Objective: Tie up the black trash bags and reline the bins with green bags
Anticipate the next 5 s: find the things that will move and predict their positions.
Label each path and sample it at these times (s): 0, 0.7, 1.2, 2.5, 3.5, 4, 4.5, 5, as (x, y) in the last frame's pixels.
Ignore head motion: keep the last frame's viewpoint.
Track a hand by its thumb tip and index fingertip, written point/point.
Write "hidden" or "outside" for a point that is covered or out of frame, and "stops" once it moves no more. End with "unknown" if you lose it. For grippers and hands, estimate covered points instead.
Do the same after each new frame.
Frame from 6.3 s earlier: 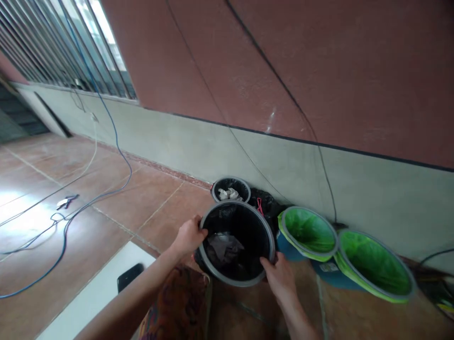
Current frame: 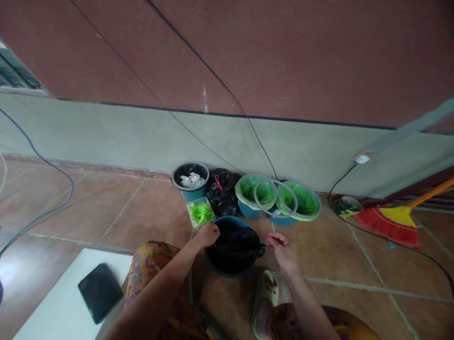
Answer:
black trash bag with red drawstring: (235, 246) (232, 248) (237, 255) (235, 243) stops
left hand: (221, 233)/(222, 238) (230, 220)/(230, 222) unknown
right hand: (268, 235)/(268, 234) (242, 224)/(238, 221) (231, 224)/(222, 221) (240, 226)/(233, 219) (239, 219)/(238, 226) (251, 210)/(251, 217) (237, 209)/(235, 209) (240, 210)/(238, 213)

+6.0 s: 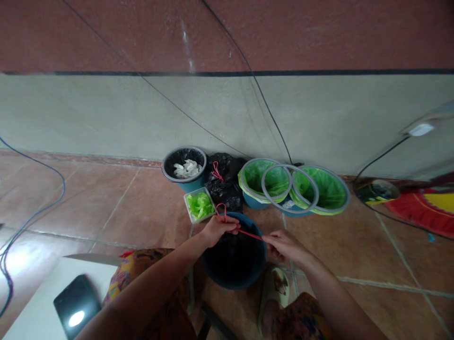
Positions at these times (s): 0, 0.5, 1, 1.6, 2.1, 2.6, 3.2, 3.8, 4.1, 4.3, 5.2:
left hand: (238, 227)/(238, 224) (240, 234)/(245, 235) (237, 228)/(236, 230) (235, 228)/(230, 235) (244, 235)/(242, 237) (240, 227)/(238, 232) (239, 232)/(243, 223) (236, 232)/(246, 226) (235, 229)/(240, 234) (235, 230)/(241, 235) (237, 237)/(243, 227)
right hand: (259, 235)/(268, 247) (244, 227)/(237, 224) (241, 233)/(238, 235) (250, 218)/(251, 225) (241, 231)/(245, 236) (241, 227)/(239, 230) (241, 228)/(240, 233) (241, 232)/(243, 237) (239, 231)/(240, 236) stops

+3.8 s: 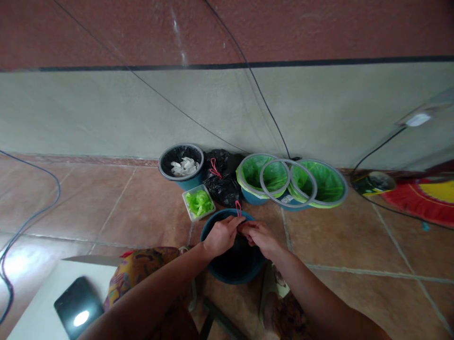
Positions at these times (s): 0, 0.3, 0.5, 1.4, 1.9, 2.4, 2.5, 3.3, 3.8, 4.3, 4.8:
left hand: (235, 228)/(245, 222) (235, 225)/(240, 231) (234, 227)/(240, 231) (236, 234)/(242, 223) (235, 230)/(245, 227) (237, 230)/(241, 223) (237, 229)/(241, 223) (221, 227)/(229, 227) (217, 228)/(219, 232) (212, 233)/(222, 221) (228, 246)/(226, 244)
right hand: (240, 229)/(242, 233) (238, 227)/(239, 232) (238, 227)/(238, 231) (240, 230)/(237, 233) (242, 232)/(240, 237) (241, 228)/(239, 232) (240, 229)/(238, 232) (248, 230)/(246, 234) (248, 229)/(247, 234) (252, 243)/(251, 221) (231, 248)/(231, 240)

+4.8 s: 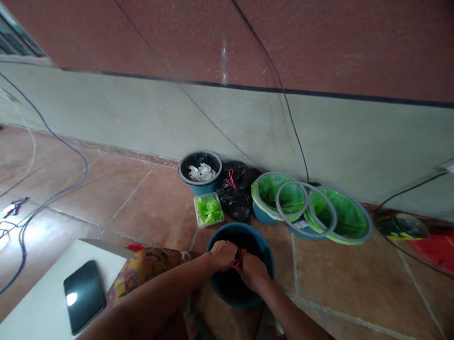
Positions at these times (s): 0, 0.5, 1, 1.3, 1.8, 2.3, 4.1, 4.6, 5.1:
black trash bag with red drawstring: (238, 269) (235, 258) (227, 187) (233, 164) (237, 167) (234, 182) stops
green trash bag: (209, 210) (209, 210) (209, 210) (209, 210) (209, 210) (209, 210) (204, 198) (207, 215) (222, 219)
clear plastic container: (209, 212) (209, 212) (209, 212) (209, 212) (209, 212) (209, 212) (194, 215) (174, 219) (154, 227)
left hand: (235, 262)/(232, 258) (250, 237)/(248, 233) (212, 197)/(205, 182) (211, 200)/(206, 185) (218, 213)/(222, 202) (227, 221)/(228, 211) (188, 219)/(188, 219) (165, 223)/(169, 221) (176, 226)/(185, 212)
right hand: (238, 264)/(238, 255) (254, 238)/(251, 234) (250, 157)/(253, 156) (246, 153)/(249, 151) (229, 173)/(235, 163) (228, 189)/(234, 183) (213, 185)/(214, 182) (226, 197)/(229, 196) (238, 257)/(249, 233)

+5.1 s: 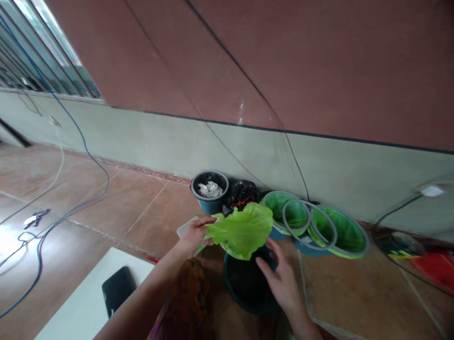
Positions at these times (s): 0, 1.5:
green trash bag: (243, 230) (252, 274)
clear plastic container: (195, 232) (200, 243)
left hand: (212, 231)/(217, 221) (237, 254)/(235, 254)
right hand: (261, 259)/(267, 240) (277, 287)/(278, 282)

